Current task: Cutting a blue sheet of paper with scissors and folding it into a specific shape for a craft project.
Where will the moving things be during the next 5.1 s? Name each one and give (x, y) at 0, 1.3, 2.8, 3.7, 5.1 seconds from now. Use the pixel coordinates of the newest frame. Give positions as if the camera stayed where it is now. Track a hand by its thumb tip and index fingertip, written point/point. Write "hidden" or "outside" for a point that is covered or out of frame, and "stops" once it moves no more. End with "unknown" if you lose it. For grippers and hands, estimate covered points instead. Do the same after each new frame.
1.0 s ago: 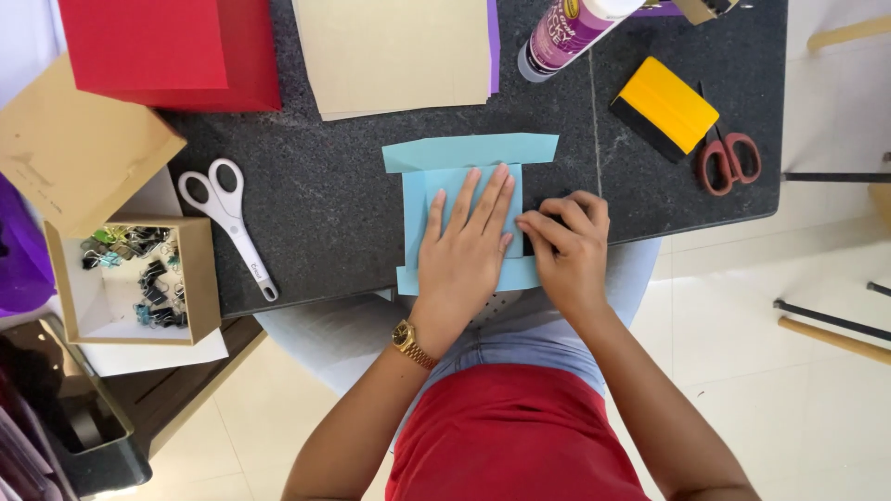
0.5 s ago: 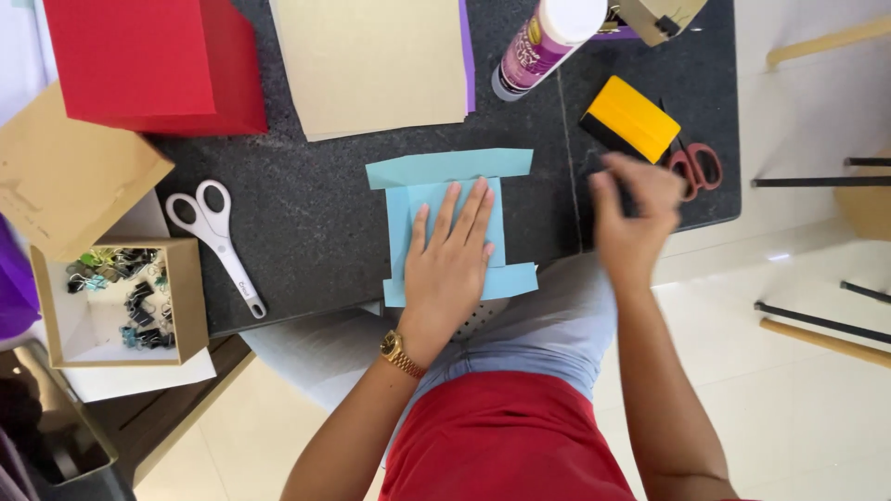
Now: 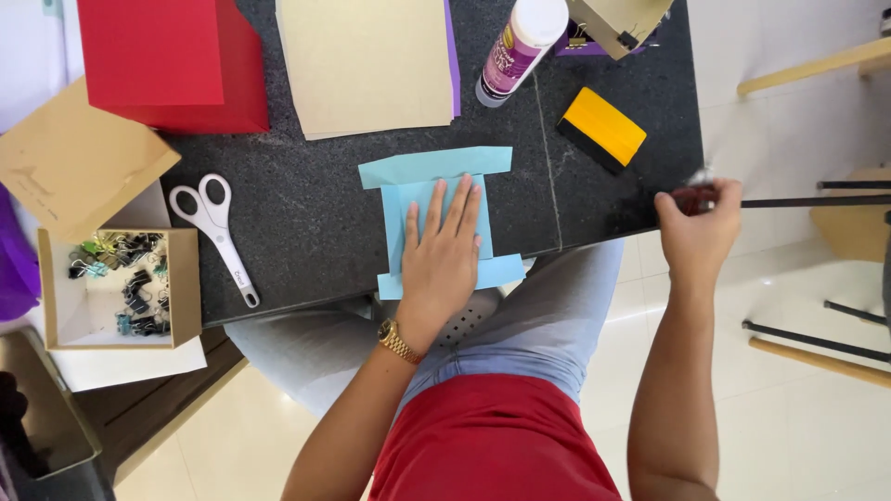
red-handled scissors: (696, 195) (521, 182) (517, 229) (513, 164) (606, 203)
left hand: (477, 236)/(478, 186) (479, 240)/(474, 190) (479, 240)/(473, 189) (479, 239)/(475, 189) (496, 258)/(477, 217)
right hand: (666, 198)/(697, 190) (493, 186)/(506, 175) (493, 229)/(505, 224) (496, 150)/(507, 150) (524, 259)/(494, 251)

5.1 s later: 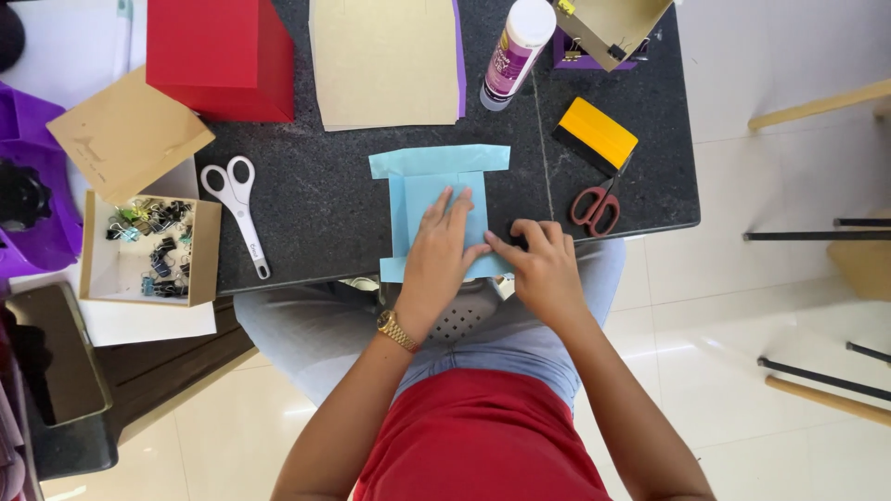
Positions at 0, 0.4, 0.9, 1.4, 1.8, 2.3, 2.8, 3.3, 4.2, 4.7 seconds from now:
yellow and black scraper: (594, 135) (594, 135) (576, 124) (508, 203) (509, 208) (507, 217) (504, 159) (498, 160) (557, 167) (558, 144)
light blue folded paper: (440, 212) (440, 212) (440, 212) (440, 212) (440, 212) (440, 212) (440, 212) (440, 212) (438, 200) (409, 181)
left hand: (490, 246)/(473, 205) (472, 218)/(475, 199) (474, 225)/(475, 183) (476, 227)/(467, 176) (469, 230)/(467, 174) (469, 230)/(466, 174) (467, 227)/(465, 172) (466, 225)/(463, 169) (487, 222)/(454, 183) (431, 243)/(433, 224)
right hand: (518, 250)/(490, 241) (568, 211)/(578, 236) (592, 139)/(587, 126) (495, 225)/(492, 177) (496, 220)/(489, 176) (495, 232)/(484, 190) (491, 169)/(490, 126) (482, 168)/(486, 130) (537, 175)/(574, 124) (545, 173)/(569, 121)

